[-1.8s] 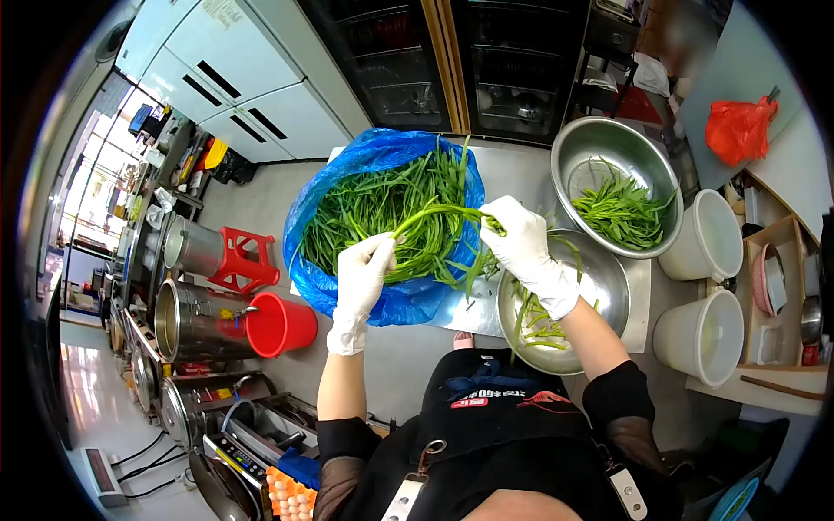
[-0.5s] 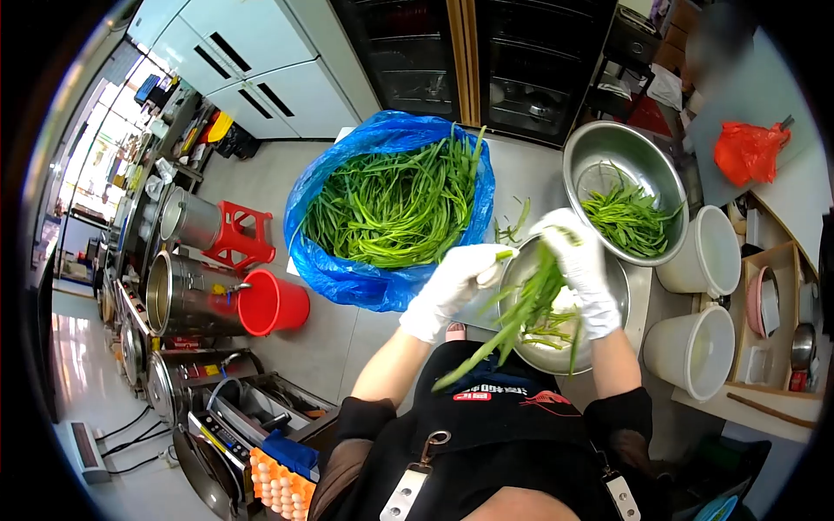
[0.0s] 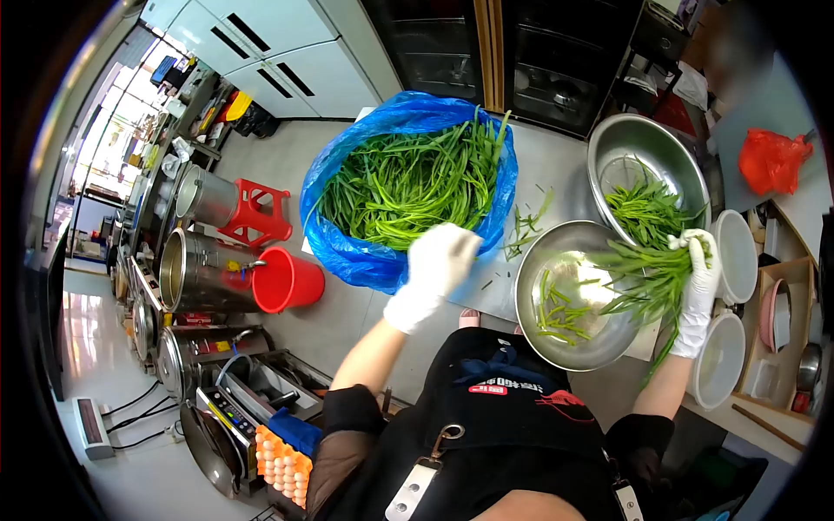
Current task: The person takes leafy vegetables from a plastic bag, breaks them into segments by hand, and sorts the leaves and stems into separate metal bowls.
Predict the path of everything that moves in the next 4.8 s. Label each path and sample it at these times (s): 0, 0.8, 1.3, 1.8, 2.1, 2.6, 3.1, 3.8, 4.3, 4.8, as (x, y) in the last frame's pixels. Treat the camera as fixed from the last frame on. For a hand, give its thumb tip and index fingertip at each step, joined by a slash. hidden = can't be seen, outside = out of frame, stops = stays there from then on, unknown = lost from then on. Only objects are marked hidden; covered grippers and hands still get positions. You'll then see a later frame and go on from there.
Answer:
bunch of green leaves: (655, 271) (583, 270) (541, 260) (535, 216) (534, 225) (534, 249) (546, 229) (534, 223) (568, 206) (559, 207)
green leafy stalk: hidden (423, 184) (438, 185) (457, 188) (456, 188) (450, 200) (462, 241) (440, 250) (442, 245) (456, 261)
left hand: (477, 244)/(473, 240) (347, 197)/(357, 189) (374, 214)/(385, 210) (425, 232)/(438, 226) (438, 243)/(456, 227) (390, 245)/(400, 238) (403, 274)/(405, 266) (357, 280)/(361, 273) (357, 279)/(359, 266) (371, 285)/(386, 267)
right hand: (693, 237)/(688, 234) (577, 225)/(579, 225) (509, 226)/(508, 216) (459, 242)/(451, 218) (458, 245)/(460, 232) (513, 193)/(511, 192) (501, 222)/(499, 215) (497, 222)/(494, 209) (546, 195)/(543, 179) (510, 231)/(500, 217)

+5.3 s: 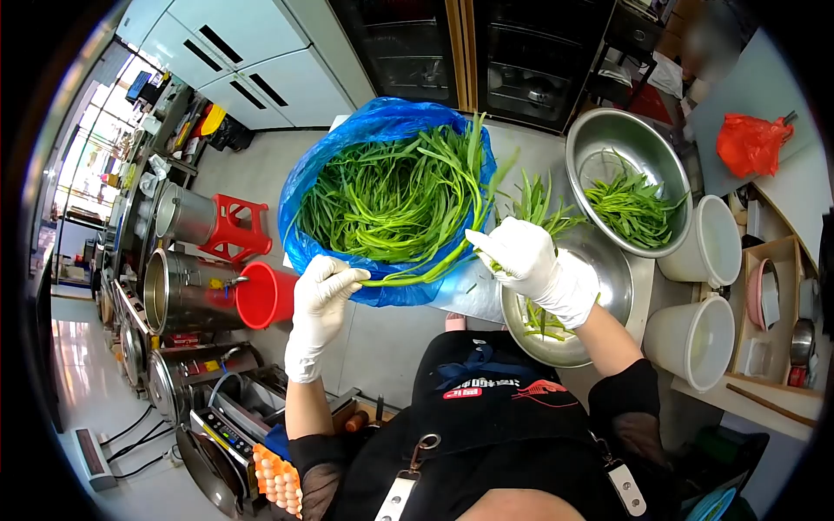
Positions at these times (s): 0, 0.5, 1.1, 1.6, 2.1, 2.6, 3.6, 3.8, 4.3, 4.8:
bunch of green leaves: (534, 221) (525, 262) (517, 225) (616, 250) (611, 234) (591, 243) (556, 218) (551, 225) (540, 285) (553, 303)
green leafy stalk: (440, 267) (439, 250) (448, 256) (535, 283) hidden hidden hidden hidden hidden hidden
green leafy stalk: hidden hidden hidden hidden hidden (415, 194) (456, 258) (451, 251) (451, 228) (482, 238)
left hand: (360, 284)/(366, 272) (382, 273)/(384, 263) (431, 261)/(443, 262) (530, 293)/(538, 281) (415, 267)/(407, 261) (387, 241)/(384, 227) (407, 273)/(420, 250) (396, 265)/(401, 234) (405, 249)/(406, 229) (443, 235)/(449, 225)
right hand: (487, 256)/(473, 237) (483, 237)/(478, 230) (460, 268)/(450, 253) (638, 216)/(630, 208) (646, 204)/(637, 200) (613, 193)/(611, 194) (497, 256)/(486, 241) (507, 243)/(498, 234) (501, 243)/(497, 239) (518, 262)/(516, 268)

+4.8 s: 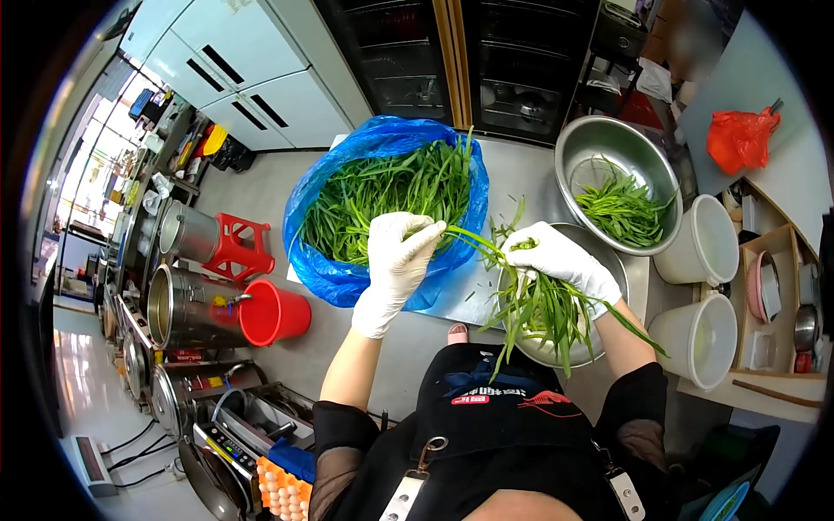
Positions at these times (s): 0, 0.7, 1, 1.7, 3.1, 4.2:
bunch of green leaves: (545, 297) (612, 308) (627, 312) (613, 310) (569, 297) (615, 193)
green leafy stalk: (474, 238) (554, 229) (574, 227) (559, 224) (542, 272) hidden
left hand: (438, 238)/(443, 227) (487, 214)/(495, 204) (485, 208)/(482, 204) (500, 212)/(506, 196) (531, 271)/(537, 277) (356, 234)/(358, 228)
right hand: (510, 260)/(509, 267) (589, 271)/(584, 274) (606, 273)/(601, 276) (592, 268)/(586, 270) (565, 248)/(558, 249) (585, 183)/(595, 153)

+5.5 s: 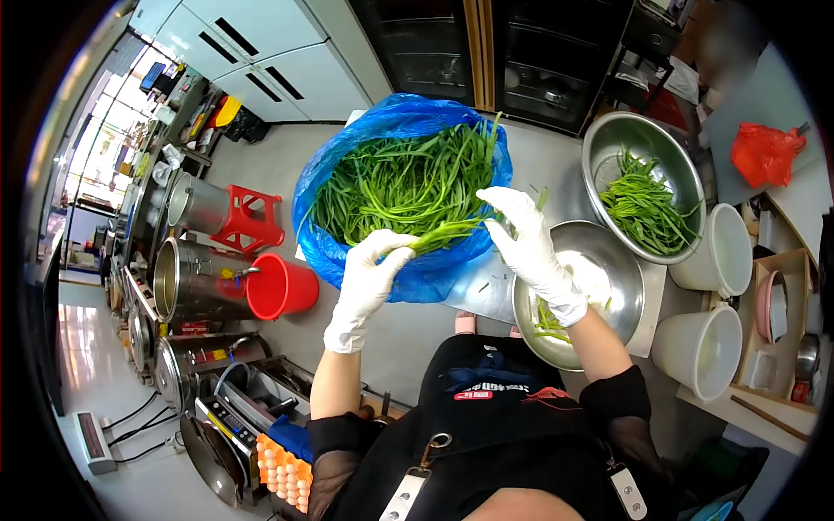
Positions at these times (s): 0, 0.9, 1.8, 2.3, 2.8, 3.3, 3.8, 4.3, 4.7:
green leafy stalk: (446, 232) (454, 240) (455, 222) (479, 209) (484, 191) (497, 222) (482, 191) (487, 222) (492, 239)
bunch of green leaves: hidden hidden hidden hidden hidden hidden (550, 228) (535, 241) (555, 253)
left hand: (411, 253)/(414, 243) (428, 260)/(429, 258) (411, 256)/(416, 251) (446, 251)/(447, 243) (448, 234)/(452, 234) (458, 249)/(462, 243) (413, 234)/(428, 230) (431, 246)/(442, 248) (449, 247)/(458, 252)
right hand: (496, 221)/(484, 195) (479, 244)/(474, 229) (501, 222)/(501, 216) (475, 255)/(474, 239) (499, 242)/(497, 229) (477, 260)/(473, 240) (558, 221)/(549, 218) (528, 225)/(528, 219) (516, 221)/(509, 221)

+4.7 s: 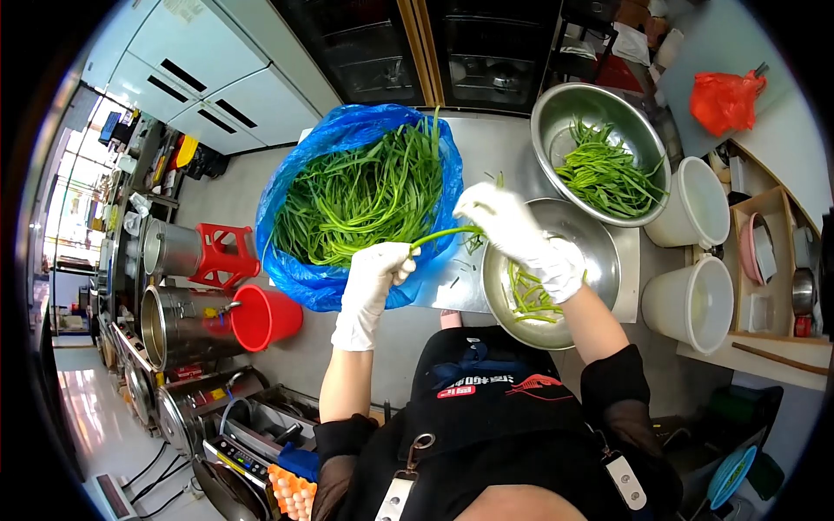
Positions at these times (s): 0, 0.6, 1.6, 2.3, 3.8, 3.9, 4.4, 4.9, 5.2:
green leafy stalk: (446, 233) (500, 245) (469, 251) hidden hidden hidden hidden hidden hidden
bunch of green leaves: (512, 235) (544, 247) (505, 205) (587, 190) (441, 224) (416, 229) (469, 214) (472, 228) (479, 232)
green leafy stalk: hidden hidden hidden hidden (370, 234) (375, 237) (390, 236) (403, 271) (406, 273)
left hand: (404, 249)/(414, 252) (484, 253)/(491, 258) (452, 255)/(464, 271) (425, 258)/(422, 247) (336, 217)/(341, 213) (348, 218)/(348, 212) (384, 223)/(384, 213) (367, 266)/(376, 259) (371, 289)/(373, 282)
right hand: (465, 210)/(459, 212) (530, 224)/(522, 222) (484, 206)/(484, 204) (590, 155)/(577, 161) (419, 231)/(414, 221) (392, 236)/(391, 221) (399, 243)/(399, 239) (447, 195)/(444, 205) (456, 198)/(450, 207)

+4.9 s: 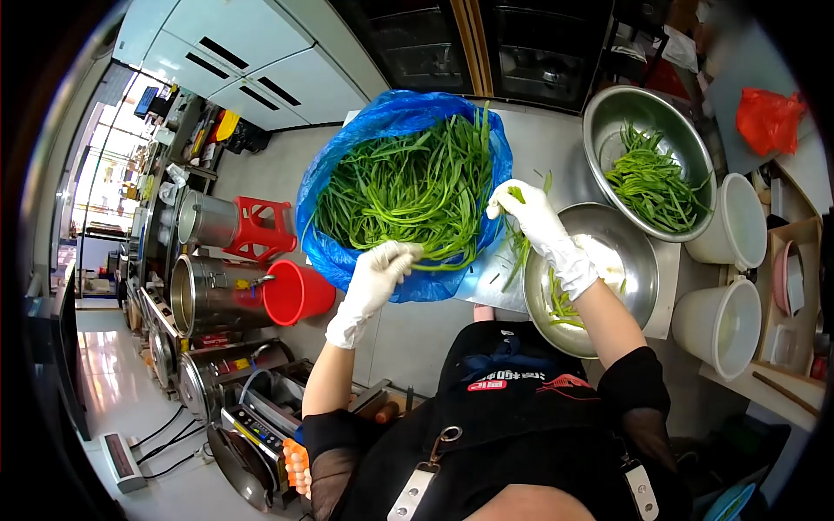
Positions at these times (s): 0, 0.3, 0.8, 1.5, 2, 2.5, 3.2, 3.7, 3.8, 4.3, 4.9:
bunch of green leaves: (520, 228) (527, 233) (555, 232) (487, 219) (524, 239) (562, 234) (688, 254) (614, 266) (602, 266) (536, 264) (506, 225)
green leafy stalk: (446, 264) (448, 267) (341, 167) (408, 198) (455, 201) (507, 230) (572, 293) hidden hidden hidden hidden
green leafy stalk: hidden hidden hidden hidden hidden hidden hidden (409, 180) (409, 179) (415, 164) (420, 184)
left hand: (410, 256)/(419, 250) (411, 280)/(414, 273) (281, 221)/(296, 218) (353, 234)/(370, 238) (407, 235)/(422, 241) (481, 243)/(488, 238) (568, 286)/(572, 269) (361, 217)/(364, 219) (367, 213)/(367, 215) (396, 210)/(398, 212) (416, 243)/(419, 235)
right hand: (497, 192)/(493, 202) (506, 196)/(499, 205) (530, 195)/(523, 200) (464, 206)/(456, 189) (506, 202)/(502, 190) (538, 227)/(535, 218) (709, 221)/(702, 218) (646, 209)/(635, 211) (625, 208)/(615, 210) (503, 226)/(501, 220) (432, 251)/(426, 240)

